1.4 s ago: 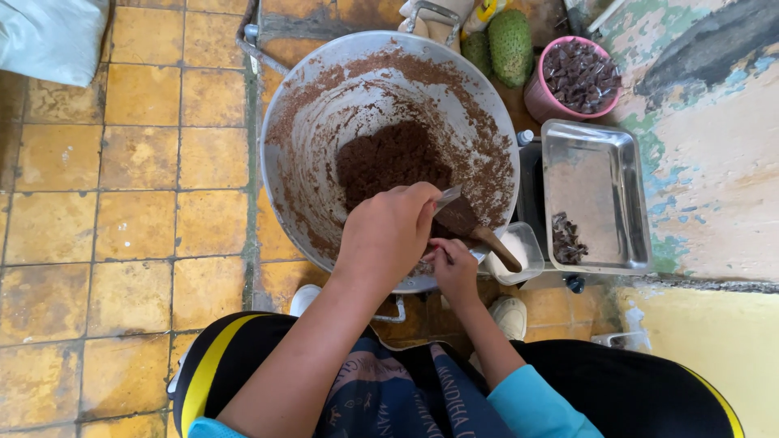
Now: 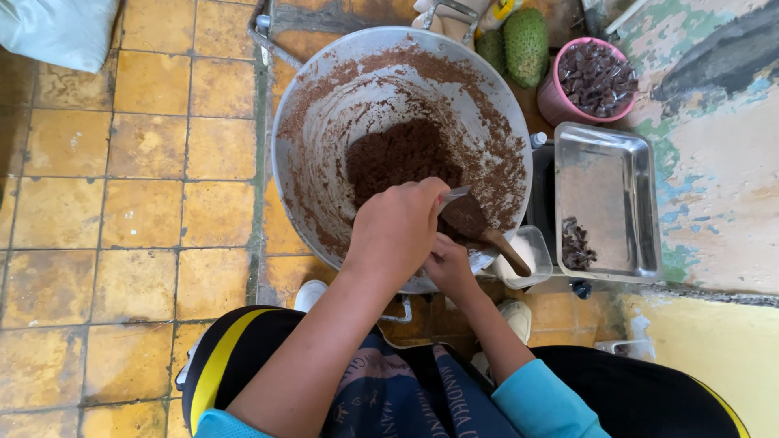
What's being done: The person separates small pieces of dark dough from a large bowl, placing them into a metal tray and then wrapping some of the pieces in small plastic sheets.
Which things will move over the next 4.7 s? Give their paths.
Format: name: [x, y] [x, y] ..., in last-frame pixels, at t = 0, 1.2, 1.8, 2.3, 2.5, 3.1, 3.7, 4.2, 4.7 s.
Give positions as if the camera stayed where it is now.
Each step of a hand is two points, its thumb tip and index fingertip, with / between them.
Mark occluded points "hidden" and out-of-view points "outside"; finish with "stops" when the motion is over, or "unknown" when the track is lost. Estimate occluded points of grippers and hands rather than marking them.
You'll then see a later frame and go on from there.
metal spoon: hidden hidden hidden [434, 252] [427, 253] hidden hidden hidden [445, 236]
right hand: [420, 253]/[414, 244] [442, 251]/[433, 246] [425, 255]/[421, 251] [417, 245]/[410, 244] [406, 244]/[402, 246] [420, 273]/[410, 265] [436, 259]/[420, 251] [429, 252]/[412, 250] [438, 236]/[432, 233]

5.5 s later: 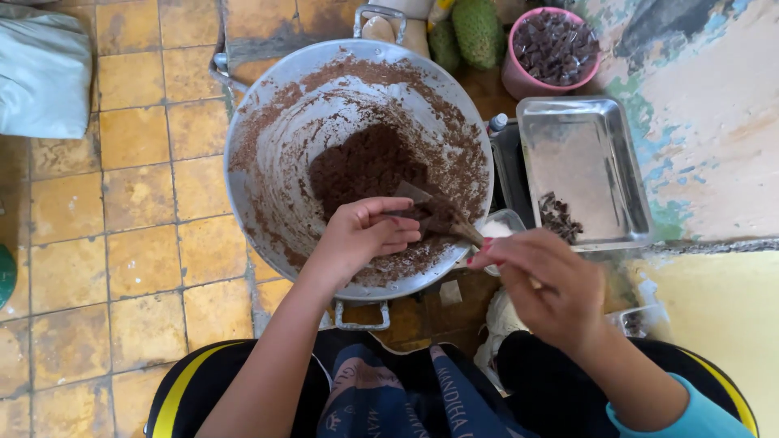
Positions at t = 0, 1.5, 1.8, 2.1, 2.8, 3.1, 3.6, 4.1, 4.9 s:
small clear plastic sheet: [411, 201] [393, 181] [395, 177] [391, 178] [398, 176] [392, 178] [399, 184] [406, 191] [406, 194]
metal spoon: [472, 241] [404, 250] [394, 245] [406, 231] [407, 232] [429, 237] [501, 202] [446, 221] [452, 223]
small piece of dark dough: [428, 217] [394, 191] [398, 187] [392, 188] [398, 186] [392, 188] [400, 194] [408, 204] [409, 209]
left hand: [392, 221]/[406, 203] [374, 199]/[388, 181] [376, 196]/[392, 179] [372, 196]/[388, 181] [378, 193]/[395, 179] [373, 193]/[391, 179] [380, 202]/[398, 188] [391, 210]/[406, 200] [391, 211]/[409, 200]
right hand: [499, 257]/[489, 247] [418, 257]/[411, 248] [404, 251]/[396, 244] [418, 238]/[410, 230] [418, 235]/[411, 230] [436, 228]/[429, 227] [529, 206]/[515, 196] [470, 246]/[460, 234] [475, 253]/[463, 240]

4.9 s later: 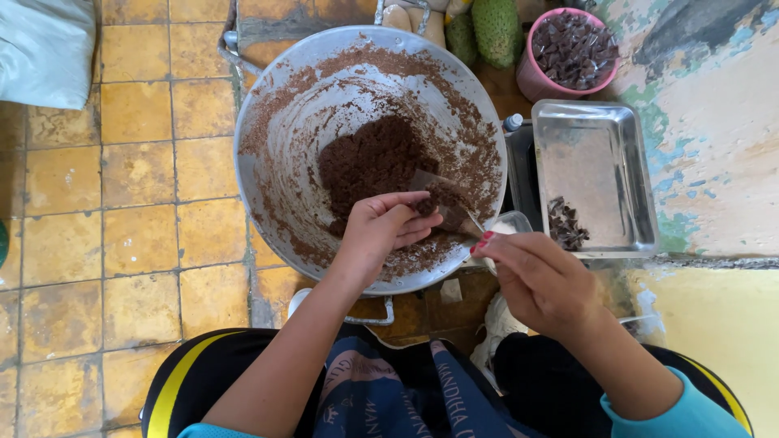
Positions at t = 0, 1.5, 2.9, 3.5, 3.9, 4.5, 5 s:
small clear plastic sheet: [424, 190] [425, 192] [432, 200] [430, 197] [430, 198] [436, 203] [441, 210]
metal spoon: [476, 224] [482, 224] [484, 228] [471, 237] [477, 236] [533, 236] [526, 247]
small piece of dark dough: [426, 206] [430, 209] [430, 212] [427, 215] [428, 215] [433, 217] [441, 223]
left hand: [407, 206]/[426, 196] [410, 210]/[427, 201] [412, 215]/[431, 205] [412, 212]/[429, 204] [411, 212]/[427, 204] [415, 218]/[437, 211] [424, 227]/[445, 221]
right hand: [498, 255]/[488, 242] [506, 243]/[497, 231] [498, 256]/[492, 245] [487, 270]/[476, 258] [499, 260]/[491, 250] [558, 233]/[546, 229] [549, 248]/[540, 243]

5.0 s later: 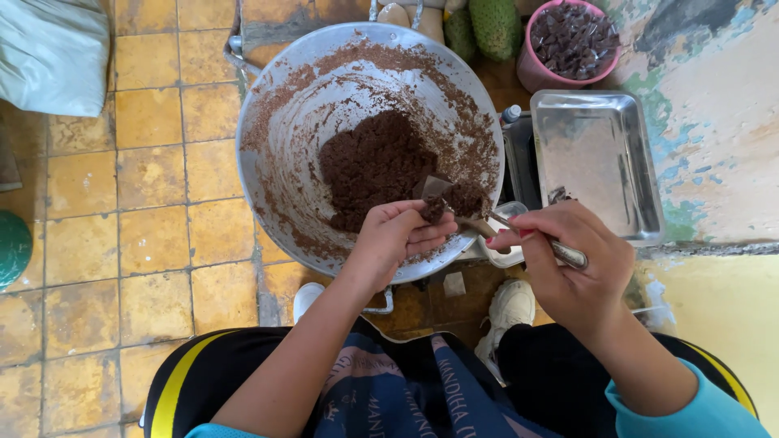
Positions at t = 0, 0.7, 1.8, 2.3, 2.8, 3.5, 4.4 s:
small clear plastic sheet: [433, 197] [442, 197] [440, 220] [434, 229] [435, 221] [436, 241] [454, 258]
metal spoon: [508, 224] [555, 228] hidden hidden hidden hidden hidden
small piece of dark dough: [433, 211] [439, 207] [437, 230] [435, 238] [435, 231] [435, 246] [451, 260]
left hand: [417, 214]/[438, 208] [415, 217]/[432, 200] [413, 232]/[434, 227] [423, 240]/[440, 229] [415, 250]/[418, 208] [423, 248]/[418, 242] [436, 256]/[435, 252]
right hand: [531, 224]/[520, 219] [574, 231]/[564, 229] [466, 219]/[456, 217] [448, 236]/[448, 226] [465, 221]/[450, 225] [460, 231]/[446, 236] [470, 229]/[459, 243]

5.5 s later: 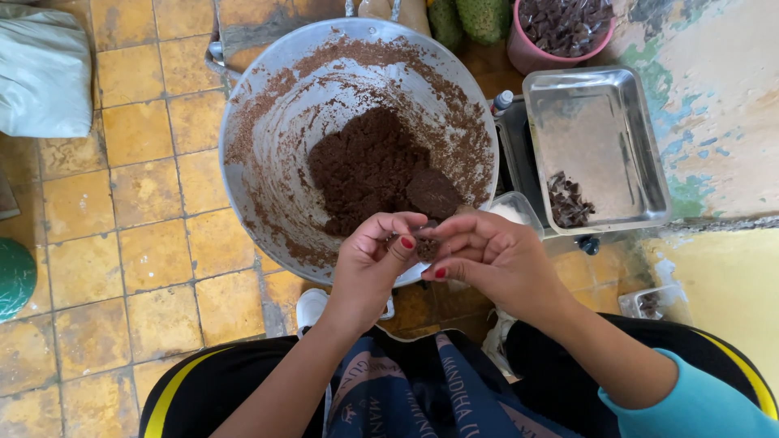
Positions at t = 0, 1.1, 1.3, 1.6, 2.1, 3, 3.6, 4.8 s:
small clear plastic sheet: [425, 245] [434, 250] [437, 253] [437, 255] [437, 256] stops
small piece of dark dough: [426, 248] [429, 254] [435, 255] [437, 257] [437, 256] [446, 254] [441, 260] [439, 263]
left hand: [409, 238]/[410, 239] [412, 248]/[410, 252] [419, 255]/[419, 255] [420, 265]/[426, 273] [422, 265]/[422, 261] [415, 263]/[427, 264] [421, 264]/[424, 256] [423, 265]/[414, 236]
right hand: [444, 269]/[433, 238] [462, 265]/[459, 246] [461, 260]/[461, 259] [459, 257]/[456, 255] [458, 258]/[459, 252] [465, 254]/[464, 251] [460, 267]/[457, 266] [458, 269]/[456, 237]

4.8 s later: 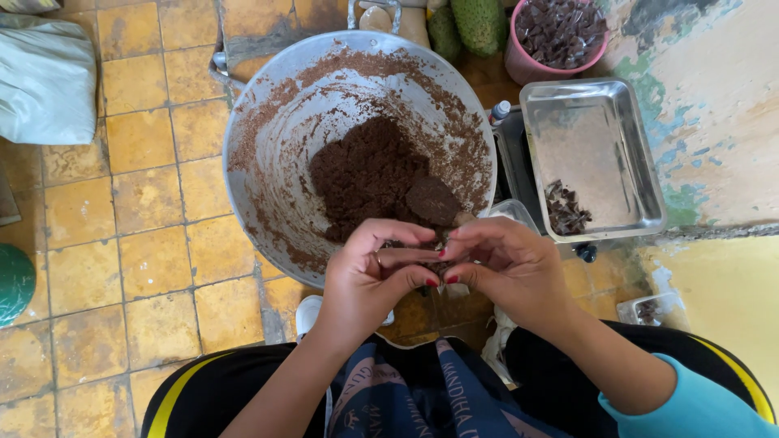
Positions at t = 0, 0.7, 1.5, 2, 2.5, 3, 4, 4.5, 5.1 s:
small clear plastic sheet: [441, 264] [436, 254] [439, 251] [438, 258] [438, 257] [430, 241] [484, 224] [496, 225] [490, 226]
small piece of dark dough: [439, 266] [436, 257] [438, 253] [438, 259] [437, 257] [438, 247] [481, 229] [496, 227] [487, 231]
left hand: [423, 268]/[415, 241] [426, 265]/[423, 238] [420, 261]/[420, 242] [425, 262]/[428, 249] [424, 261]/[424, 239] [422, 252]/[410, 223] [468, 246]/[467, 225] [479, 243]/[480, 222] [470, 244]/[471, 222]
right hand: [457, 273]/[456, 242] [452, 262]/[445, 238] [458, 257]/[449, 232] [453, 264]/[444, 249] [453, 264]/[446, 252] [454, 256]/[449, 242] [514, 232]/[499, 209] [515, 244]/[512, 211] [515, 241]/[500, 208]

